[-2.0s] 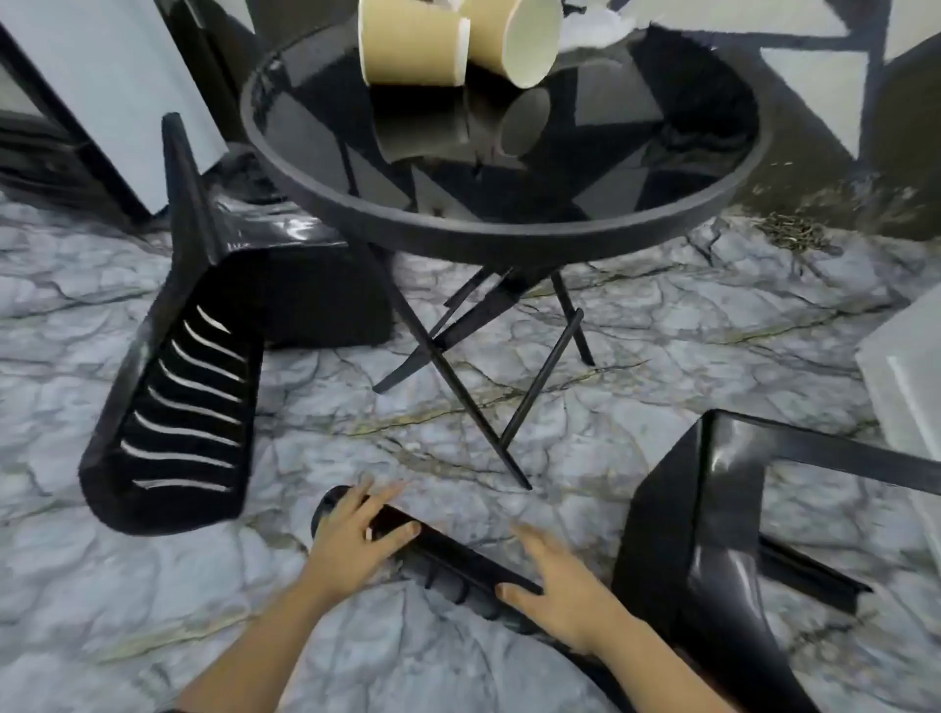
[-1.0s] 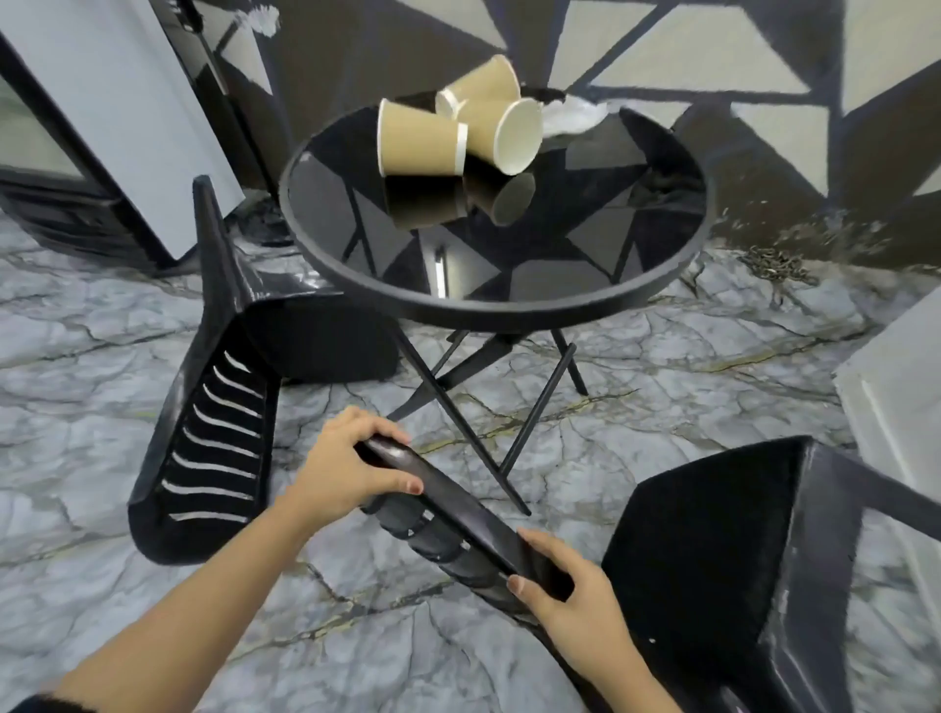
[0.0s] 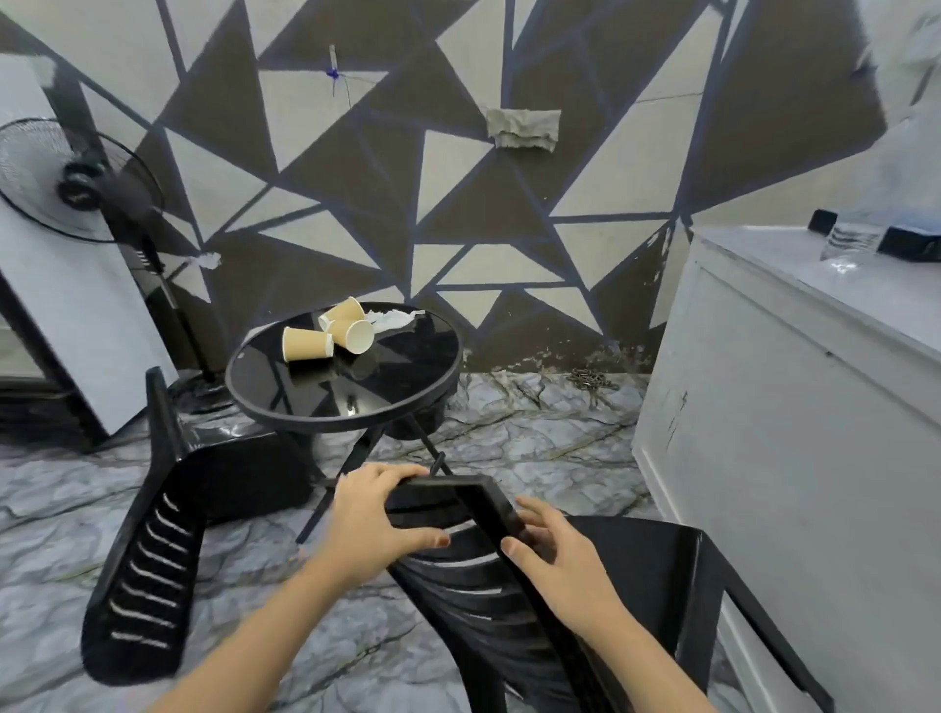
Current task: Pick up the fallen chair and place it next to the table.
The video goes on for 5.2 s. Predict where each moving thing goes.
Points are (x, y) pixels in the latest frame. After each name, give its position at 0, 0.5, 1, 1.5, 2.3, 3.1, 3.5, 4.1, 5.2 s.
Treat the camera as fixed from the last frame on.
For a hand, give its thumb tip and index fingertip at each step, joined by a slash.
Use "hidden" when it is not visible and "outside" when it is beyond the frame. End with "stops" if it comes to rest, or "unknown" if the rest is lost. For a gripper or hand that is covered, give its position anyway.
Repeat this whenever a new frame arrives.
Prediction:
black plastic chair: (551, 603) (565, 666) outside outside (711, 672) (586, 576) (543, 504) (514, 494) (489, 460)
left hand: (452, 538)/(433, 472) (540, 682)/(519, 534) (496, 678)/(500, 580) (608, 661)/(588, 568) (567, 584)/(535, 526) (456, 493)/(443, 474) (449, 436)/(428, 426) (517, 439)/(483, 454) (462, 392)/(430, 399)
right hand: (501, 539)/(503, 498) (524, 569)/(557, 511) (764, 672)/(798, 623) outside (867, 676)/outside (711, 461)/(738, 453) (655, 374)/(651, 372) (602, 378)/(612, 372) (559, 332)/(560, 326)

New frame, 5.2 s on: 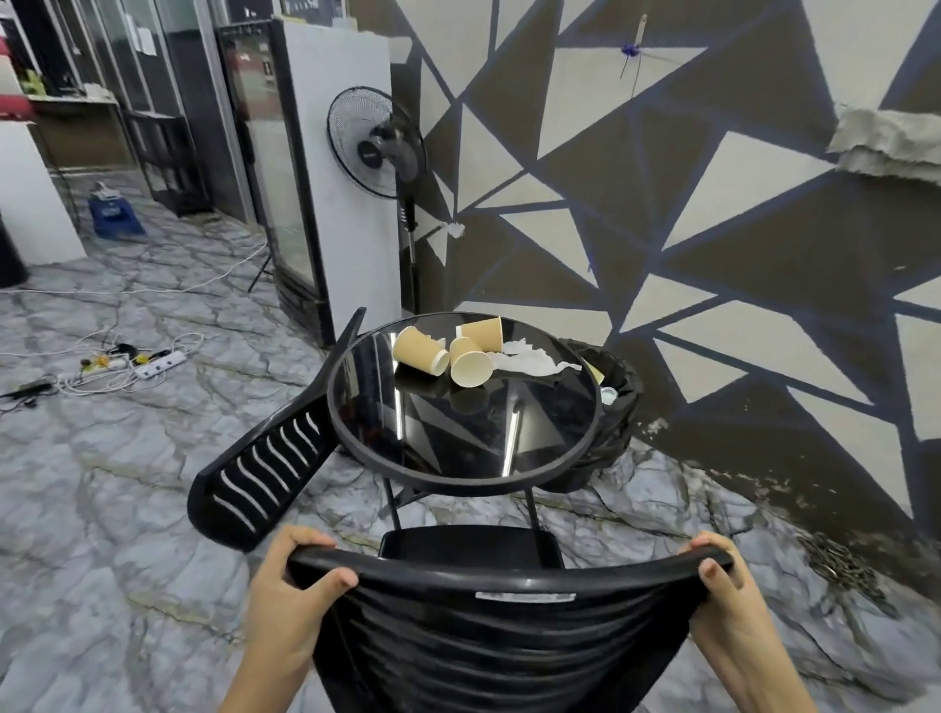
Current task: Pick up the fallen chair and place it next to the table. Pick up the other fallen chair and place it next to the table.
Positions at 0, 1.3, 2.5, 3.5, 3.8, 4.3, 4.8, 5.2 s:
black plastic chair: (500, 632) (502, 626) (384, 524) stops
left hand: (365, 584)/(338, 552) (459, 661)/(411, 630) (501, 702)/(424, 619) outside outside outside outside outside
right hand: (691, 553)/(691, 550) (700, 554)/(713, 542) (634, 580)/(622, 496) outside outside outside outside (8, 398)/(72, 382)

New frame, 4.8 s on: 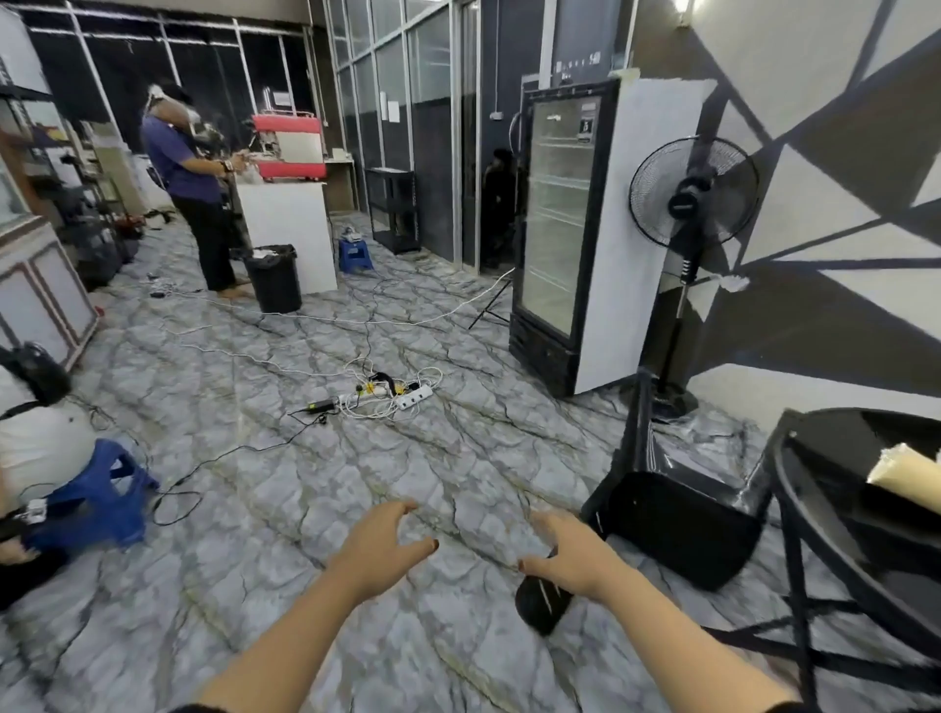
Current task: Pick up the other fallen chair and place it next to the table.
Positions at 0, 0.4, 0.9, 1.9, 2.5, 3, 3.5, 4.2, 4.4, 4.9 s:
black plastic chair: (647, 507) (647, 507) (647, 507) (647, 507) (647, 507) (635, 454) (634, 472) (607, 396) (604, 367) (593, 318)
left hand: (438, 536)/(418, 498) (472, 453)/(467, 428) (504, 372)/(502, 359) (596, 353)/(612, 351) (609, 389)/(631, 397) (590, 460)/(610, 482) (583, 504)/(591, 519) (584, 403)/(591, 396) (575, 357)/(594, 363) (596, 268)/(614, 269)
right hand: (515, 560)/(532, 512) (527, 495)/(554, 476) (537, 396)/(561, 387) (604, 379)/(634, 393) (596, 405)/(616, 435) (569, 500)/(586, 519) (570, 512)/(573, 544) (550, 428)/(555, 413) (577, 370)/(574, 360) (600, 277)/(610, 282)

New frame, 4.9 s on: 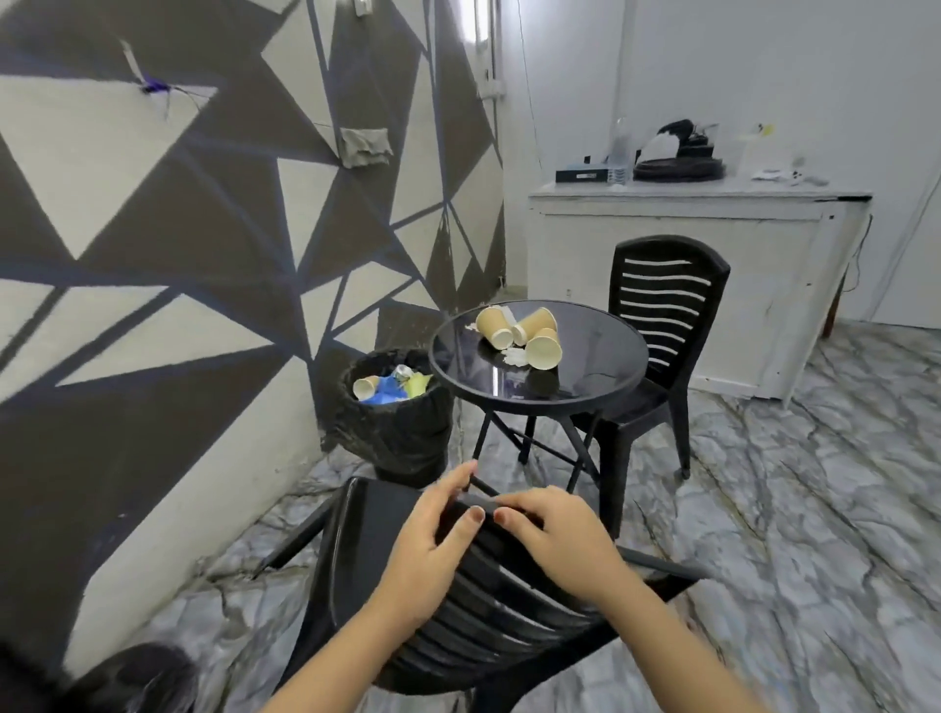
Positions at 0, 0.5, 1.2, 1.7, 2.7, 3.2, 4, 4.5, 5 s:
black plastic chair: (463, 595) (405, 617) (321, 615) (274, 630) (446, 518) (529, 496) (502, 497) stops
left hand: (484, 508)/(483, 463) (326, 547)/(310, 523) (96, 580)/(99, 523) (44, 566)/(32, 561) (310, 370)/(310, 369) (429, 365)/(421, 358) (387, 386)/(389, 391) stops
right hand: (494, 504)/(481, 493) (444, 548)/(430, 565) (391, 579)/(409, 537) (274, 501)/(305, 466) (464, 406)/(507, 415) (624, 378)/(612, 382) (547, 416)/(562, 420) (544, 413)/(553, 413) (536, 410)/(557, 419)

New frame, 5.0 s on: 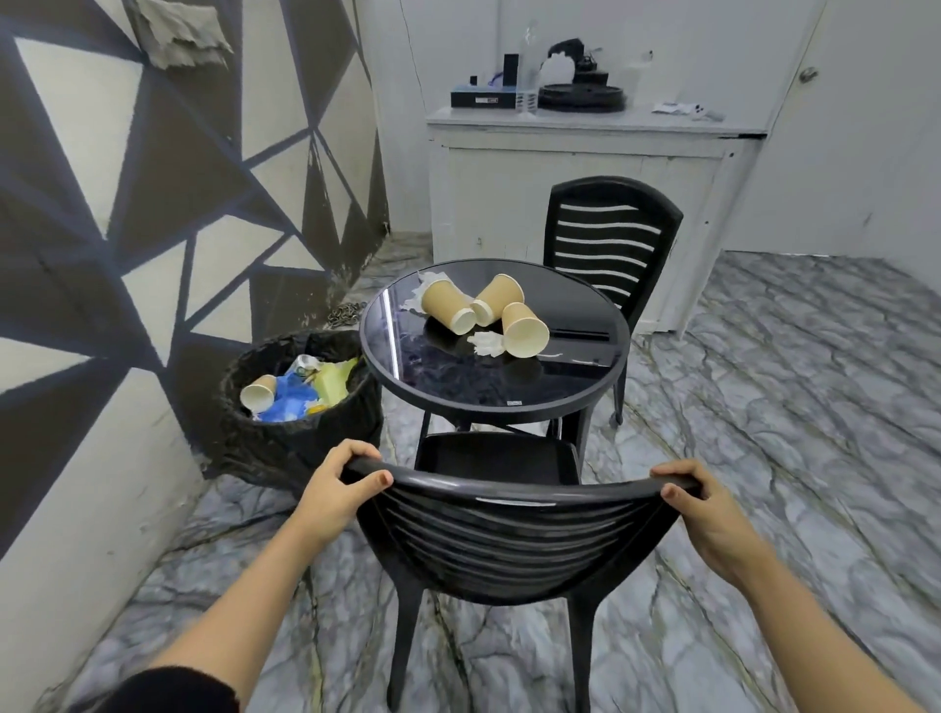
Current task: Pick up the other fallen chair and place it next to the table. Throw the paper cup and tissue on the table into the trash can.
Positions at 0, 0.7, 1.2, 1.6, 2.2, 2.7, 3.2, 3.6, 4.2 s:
black plastic chair: (500, 529) (506, 534) (447, 468) (447, 468) (447, 468) (447, 468) (447, 468) hidden hidden
left hand: (390, 475)/(383, 465) (392, 477)/(382, 456) (33, 509)/(57, 462) outside (152, 361)/(146, 356) (232, 360)/(231, 358) (333, 333)/(340, 325) (415, 299)/(422, 281) (441, 308)/(468, 285)
right hand: (657, 485)/(657, 477) (645, 481)/(653, 462) (218, 469)/(291, 364) (19, 453)/(124, 353) (221, 363)/(256, 327) (261, 367)/(308, 357) (339, 327)/(393, 329) (450, 309)/(482, 298) (491, 314)/(523, 292)

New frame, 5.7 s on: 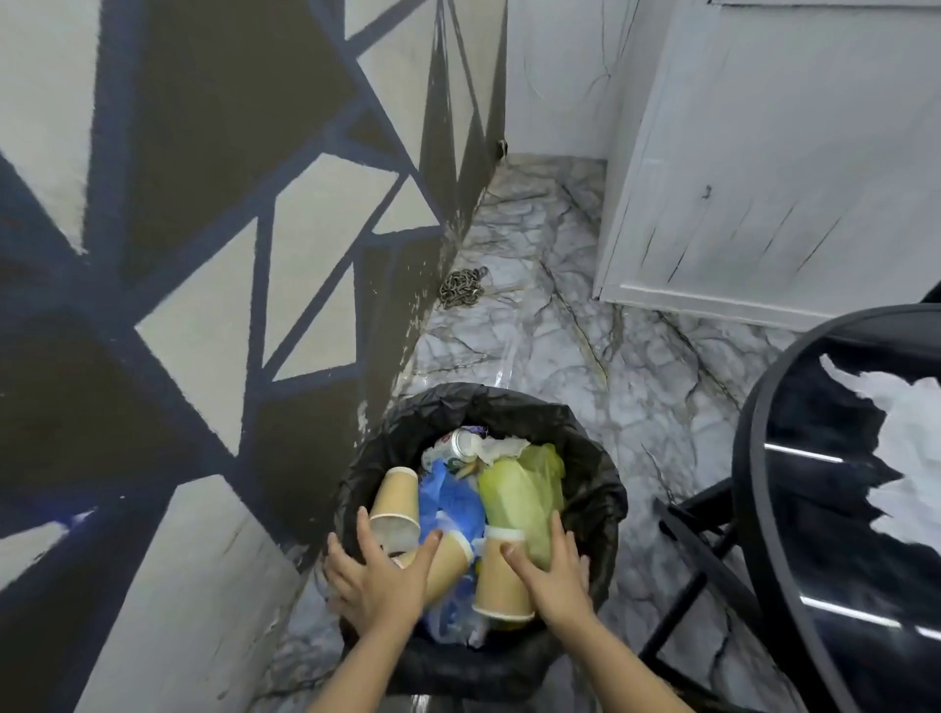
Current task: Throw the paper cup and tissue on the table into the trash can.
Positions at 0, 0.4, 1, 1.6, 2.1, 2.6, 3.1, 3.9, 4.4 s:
brown paper cup: (438, 566) hidden hidden hidden hidden (463, 610) hidden hidden hidden
brown paper cup: (504, 576) (517, 599) (517, 599) (517, 599) (517, 599) (517, 599) (517, 599) hidden hidden
brown paper cup: outside outside outside outside outside (578, 469) (529, 564) hidden hidden
large white tissue: (900, 419) (900, 419) (900, 419) (920, 440) (907, 363) (483, 462) (466, 607) hidden hidden
left hand: (440, 532)/(362, 510) (656, 393)/(600, 337) outside outside outside/(928, 289) (480, 464)/(464, 427) (481, 574)/(435, 520) outside outside
right hand: (499, 540)/(557, 508) (676, 412)/(755, 322) outside outside outside (561, 500)/(608, 395) (503, 563)/(545, 491) outside outside

